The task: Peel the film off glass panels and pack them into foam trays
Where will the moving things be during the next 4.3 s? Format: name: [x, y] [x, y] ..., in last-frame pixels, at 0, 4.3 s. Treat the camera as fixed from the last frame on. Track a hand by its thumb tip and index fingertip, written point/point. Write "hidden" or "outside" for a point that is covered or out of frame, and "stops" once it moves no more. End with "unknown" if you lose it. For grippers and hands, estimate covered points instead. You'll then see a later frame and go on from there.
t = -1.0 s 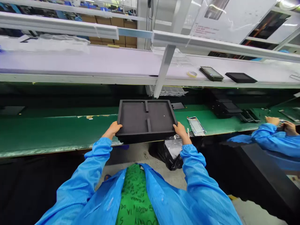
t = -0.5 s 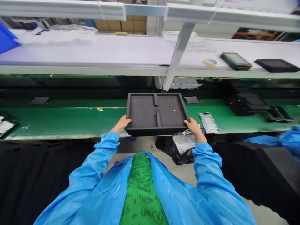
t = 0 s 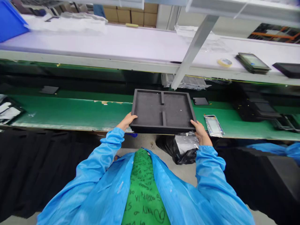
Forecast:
silver-backed display panel: [49, 90] [44, 108]
left hand: [137, 117]/[137, 114] [49, 115]/[57, 118]
right hand: [189, 120]/[189, 119] [75, 88]/[75, 86]

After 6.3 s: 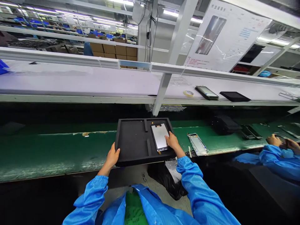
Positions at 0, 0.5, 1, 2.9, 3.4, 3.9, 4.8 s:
black foam tray: [144, 139] [146, 134] [142, 133] stops
silver-backed display panel: [160, 136] [158, 130] stops
silver-backed display panel: [15, 124] [15, 124] [15, 124] hidden hidden hidden outside
silver-backed display panel: outside outside outside [29, 125] [38, 122] [46, 119] [92, 163]
left hand: [119, 148]/[117, 141] [119, 146]/[115, 139] [40, 192]/[51, 183] unknown
right hand: [166, 136]/[169, 132] [153, 139]/[154, 132] [59, 173]/[64, 165] [6, 124]/[4, 121] unknown

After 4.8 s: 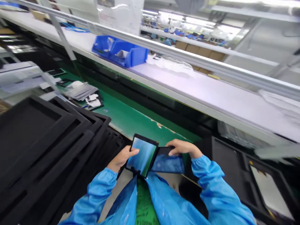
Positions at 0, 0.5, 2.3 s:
silver-backed display panel: [141, 156] outside hidden
silver-backed display panel: [168, 161] hidden outside
left hand: [140, 151]/[139, 152] [183, 186]/[180, 173] unknown
right hand: [168, 156]/[166, 152] [206, 167]/[192, 160] [246, 203]/[242, 192]

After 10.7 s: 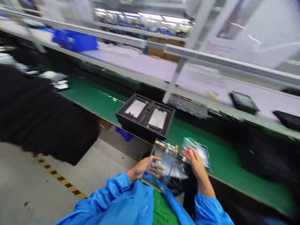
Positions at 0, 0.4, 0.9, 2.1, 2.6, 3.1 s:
gold-edged glass panel: [159, 166] [166, 176] [162, 180] hidden hidden [190, 172]
left hand: [153, 157]/[160, 162] [162, 165]/[167, 171] [160, 173]/[163, 170] unknown
right hand: [190, 152]/[184, 150] [190, 163]/[187, 168] [173, 187]/[173, 179] unknown

